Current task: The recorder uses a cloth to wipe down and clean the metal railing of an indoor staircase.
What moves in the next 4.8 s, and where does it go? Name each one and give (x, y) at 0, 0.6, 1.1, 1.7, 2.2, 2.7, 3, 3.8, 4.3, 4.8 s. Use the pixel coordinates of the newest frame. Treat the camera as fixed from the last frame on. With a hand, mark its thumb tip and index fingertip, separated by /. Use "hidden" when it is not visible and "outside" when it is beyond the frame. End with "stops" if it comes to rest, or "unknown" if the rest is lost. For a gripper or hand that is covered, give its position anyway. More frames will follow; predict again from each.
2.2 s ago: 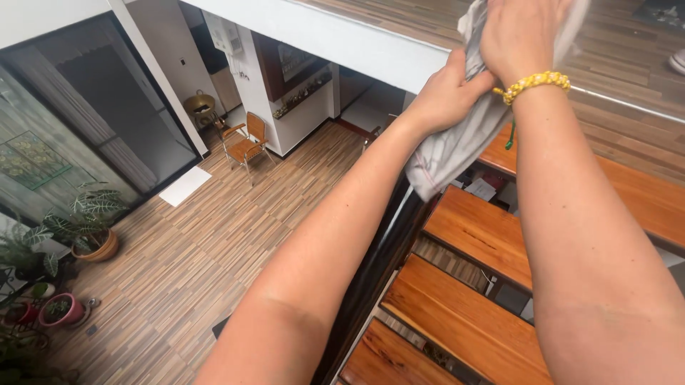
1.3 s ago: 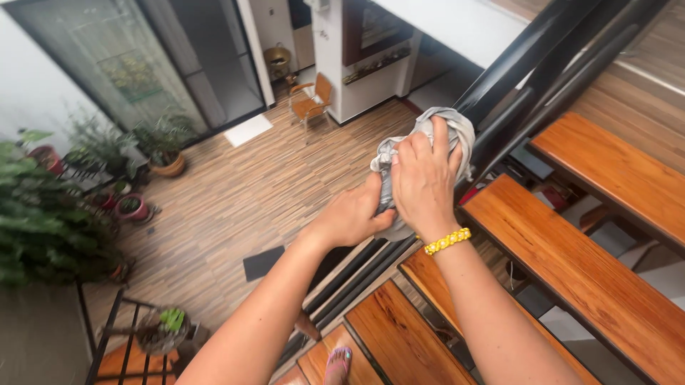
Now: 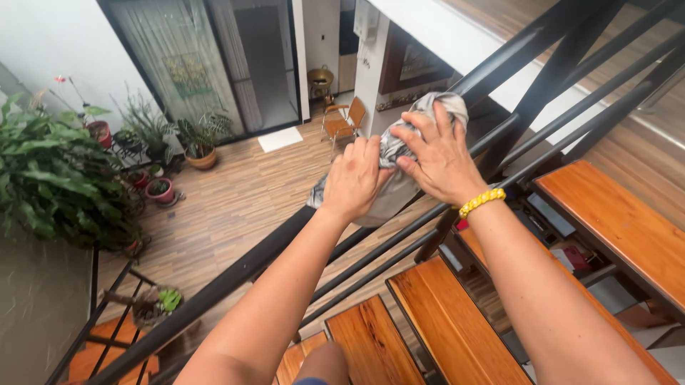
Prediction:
gray cleaning cloth: (394, 158) (406, 147) (486, 134) (639, 101) (680, 60) outside outside outside outside outside
left hand: (394, 174)/(379, 138) (381, 95)/(386, 86) (491, 63)/(487, 62) (589, 132)/(587, 102) (661, 67)/(657, 43) outside outside (676, 64)/(661, 43) outside outside
right hand: (401, 158)/(395, 131) (451, 117)/(447, 113) (580, 101)/(585, 96) (615, 97)/(663, 63) outside outside outside outside outside outside

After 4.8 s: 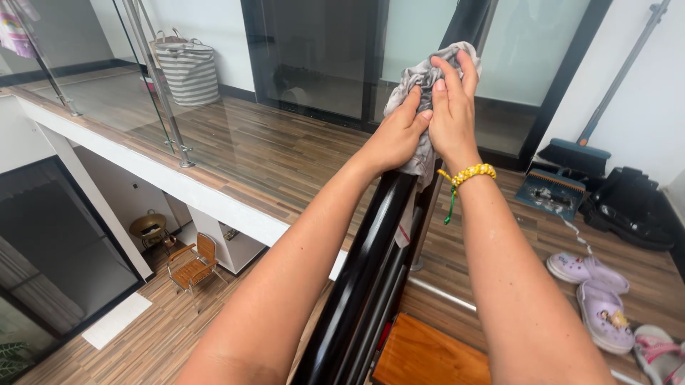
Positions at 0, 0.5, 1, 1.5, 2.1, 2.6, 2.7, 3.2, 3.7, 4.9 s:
gray cleaning cloth: (426, 102) (438, 105) (432, 90) (437, 100) (452, 45) (459, 38) (463, 31) (437, 129) (469, 264) (430, 192)
left hand: (428, 115)/(417, 89) (434, 111)/(423, 93) (435, 93)/(424, 78) (437, 114)/(424, 96) (458, 61)/(445, 42) (468, 47)/(446, 46) (469, 52)/(444, 47) (476, 134)/(474, 132) (454, 258)/(442, 209) (431, 109)/(417, 100)
right hand: (441, 85)/(432, 66) (449, 79)/(458, 53) (445, 65)/(450, 43) (446, 91)/(448, 72) (467, 35)/(463, 21) (477, 26)/(494, 10) (477, 29)/(491, 10) (489, 131)/(471, 127) (501, 218)/(494, 215) (449, 90)/(469, 65)

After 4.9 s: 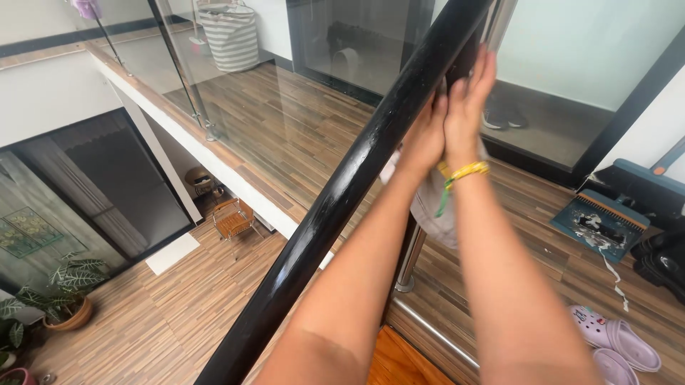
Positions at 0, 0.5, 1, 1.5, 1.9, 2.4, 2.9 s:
gray cleaning cloth: (430, 192) (414, 168) (394, 182) (384, 245) (351, 314) outside outside
left hand: (442, 98)/(432, 85) (435, 121)/(413, 90) (434, 170)/(409, 143) (394, 228)/(383, 217) (357, 272)/(350, 256) (278, 384)/(275, 365) outside
right hand: (460, 77)/(492, 46) (467, 97)/(489, 72) (462, 154)/(472, 129) (403, 217)/(428, 197) (362, 255)/(387, 238) (305, 353)/(316, 331) (268, 379)/(247, 337)

